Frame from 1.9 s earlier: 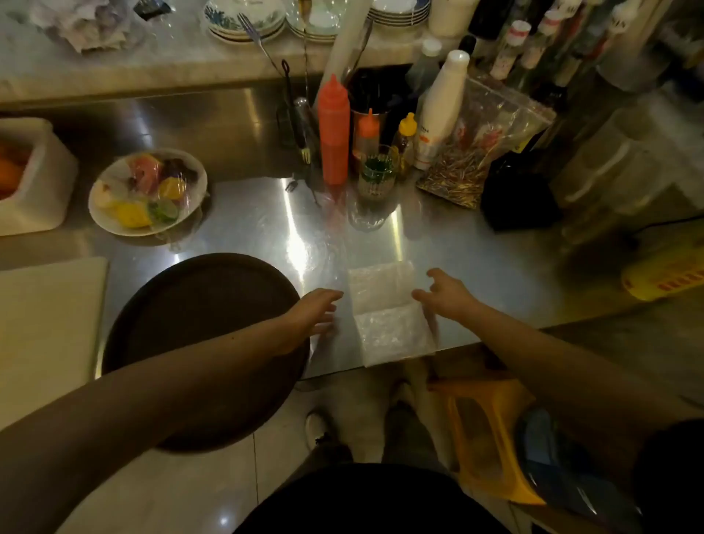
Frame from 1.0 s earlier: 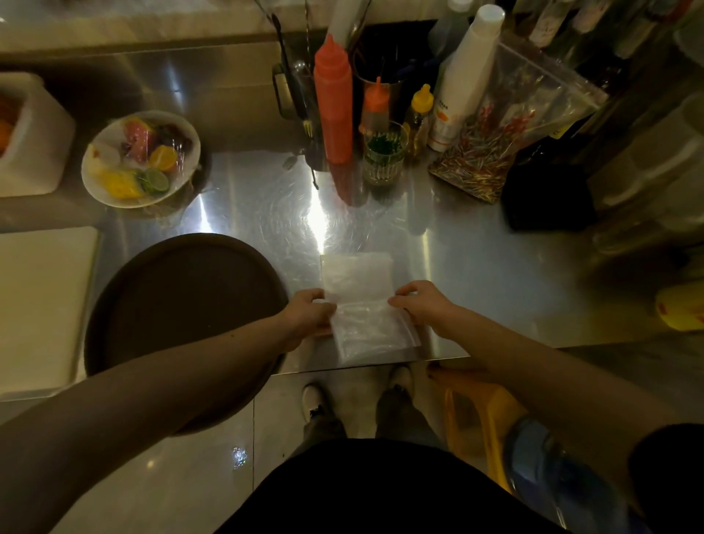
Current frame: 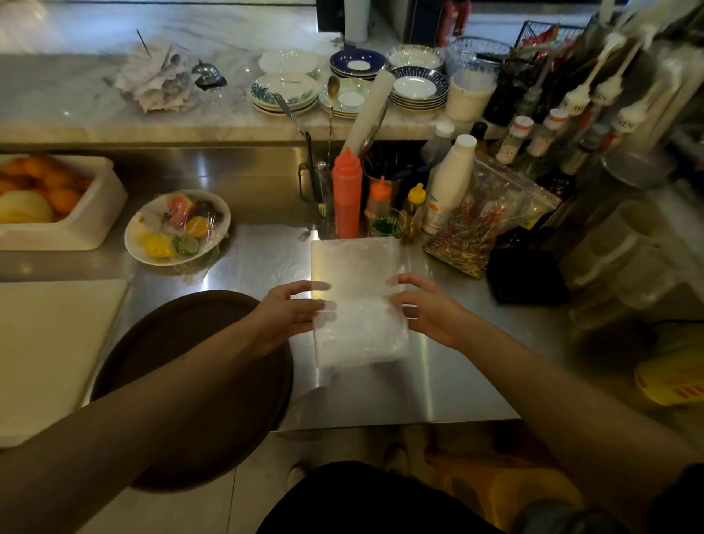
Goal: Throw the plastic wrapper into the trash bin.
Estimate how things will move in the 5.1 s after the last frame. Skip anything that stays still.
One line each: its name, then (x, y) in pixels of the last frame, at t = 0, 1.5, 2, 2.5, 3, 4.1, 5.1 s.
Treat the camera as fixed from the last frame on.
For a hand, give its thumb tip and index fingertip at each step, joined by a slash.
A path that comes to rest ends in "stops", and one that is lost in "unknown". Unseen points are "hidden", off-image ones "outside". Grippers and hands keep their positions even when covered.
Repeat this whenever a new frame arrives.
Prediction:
clear plastic wrapper: (359, 302) (297, 283) (238, 289) (129, 319) (49, 532) hidden hidden
left hand: (325, 304)/(331, 288) (274, 283)/(282, 266) (223, 289)/(224, 265) (123, 330)/(98, 292) outside unknown
right hand: (387, 301)/(385, 284) (349, 235)/(335, 231) (288, 290)/(288, 243) (204, 295)/(208, 247) (133, 441)/(99, 387) unknown

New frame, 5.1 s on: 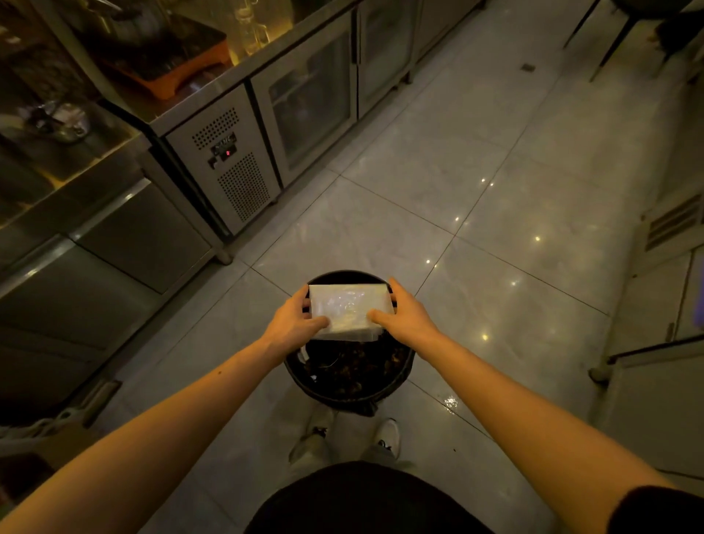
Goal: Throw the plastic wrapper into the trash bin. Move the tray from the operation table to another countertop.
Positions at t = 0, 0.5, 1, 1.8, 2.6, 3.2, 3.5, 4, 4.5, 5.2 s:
clear plastic wrapper: (350, 310) (282, 308) (282, 308) hidden hidden hidden hidden hidden hidden hidden
left hand: (330, 319)/(316, 287) (312, 275)/(307, 259) (385, 264)/(393, 247) outside outside outside outside outside outside outside
right hand: (368, 314)/(385, 282) (361, 279)/(386, 260) (421, 287)/(453, 268) outside outside outside outside outside outside outside

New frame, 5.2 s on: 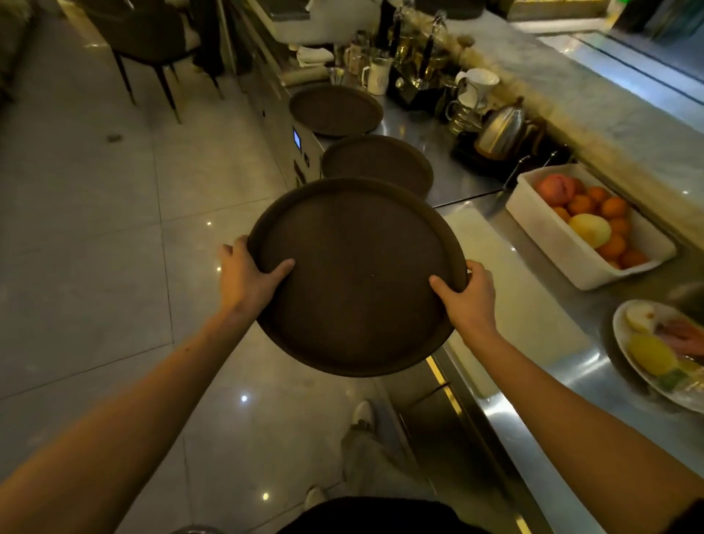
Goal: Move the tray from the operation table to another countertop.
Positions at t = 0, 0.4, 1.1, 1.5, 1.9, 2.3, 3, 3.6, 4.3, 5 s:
round dark brown tray: (357, 276) (369, 217) (353, 165) (339, 162) (360, 167) (375, 171) (375, 174) stops
left hand: (294, 259)/(251, 237) (318, 197)/(283, 177) (311, 141)/(289, 127) (303, 137)/(288, 124) (327, 145)/(316, 130) (341, 149)/(334, 134) (342, 155)/(333, 141) (341, 158)/(331, 145) (327, 115)/(318, 111) (268, 77)/(263, 77)
right hand: (434, 276)/(460, 262) (434, 218)/(454, 211) (400, 168)/(418, 170) (381, 168)/(404, 173) (397, 176)/(417, 183) (409, 186)/(429, 189) (411, 191)/(430, 191) (410, 189)/(429, 190) (381, 128)/(400, 123) (323, 90)/(343, 82)

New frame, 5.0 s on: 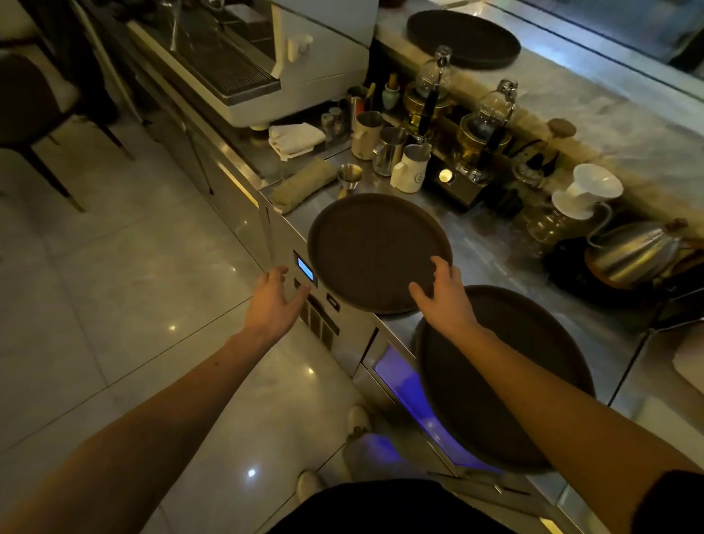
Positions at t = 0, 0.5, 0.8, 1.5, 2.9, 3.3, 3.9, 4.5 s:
round dark brown tray: (378, 252) (377, 254) (376, 257) (366, 252) (503, 372) (498, 371) (478, 365) (491, 373)
left hand: (308, 282)/(286, 269) (326, 246)/(302, 236) (336, 241)/(313, 230) (326, 223)/(305, 211) (466, 323)/(451, 282) (462, 321)/(448, 284) (430, 307)/(429, 290) (435, 311)/(439, 299)
right hand: (411, 284)/(432, 254) (423, 260)/(447, 243) (425, 256)/(446, 245) (418, 246)/(443, 244) (587, 431)/(633, 438) (571, 428)/(613, 435) (541, 409)/(579, 413) (554, 417)/(591, 420)

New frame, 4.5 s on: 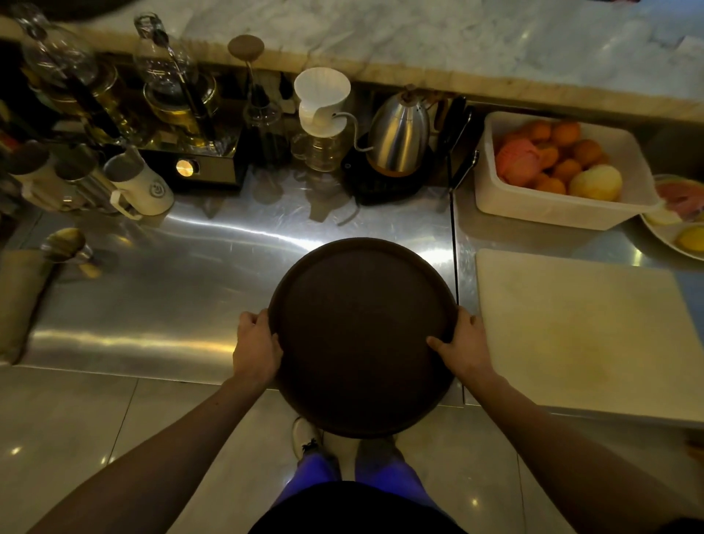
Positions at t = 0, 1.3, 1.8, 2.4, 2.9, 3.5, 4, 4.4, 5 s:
round dark brown tray: (364, 336) (362, 342) (360, 342) (312, 301) (215, 206) outside outside outside outside
left hand: (273, 334)/(270, 316) (294, 335)/(273, 312) (287, 332)/(268, 310) (209, 287)/(188, 255) (48, 187)/outside outside outside outside outside
right hand: (426, 341)/(452, 316) (433, 336)/(448, 323) (429, 336)/(445, 313) (410, 292)/(425, 262) (356, 184)/(381, 135) outside outside outside outside

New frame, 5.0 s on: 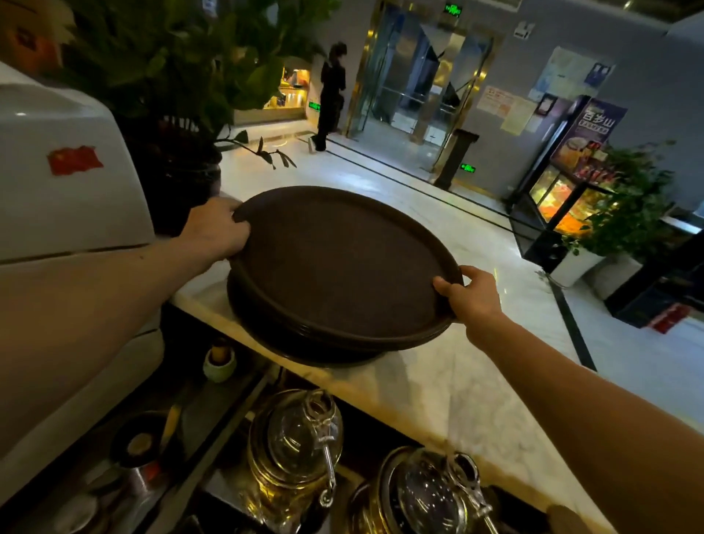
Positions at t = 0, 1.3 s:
round dark brown tray: (343, 266) (316, 301)
left hand: (245, 222)/(250, 212) (234, 272)/(233, 262)
right hand: (436, 279)/(454, 269) (399, 315)/(406, 307)

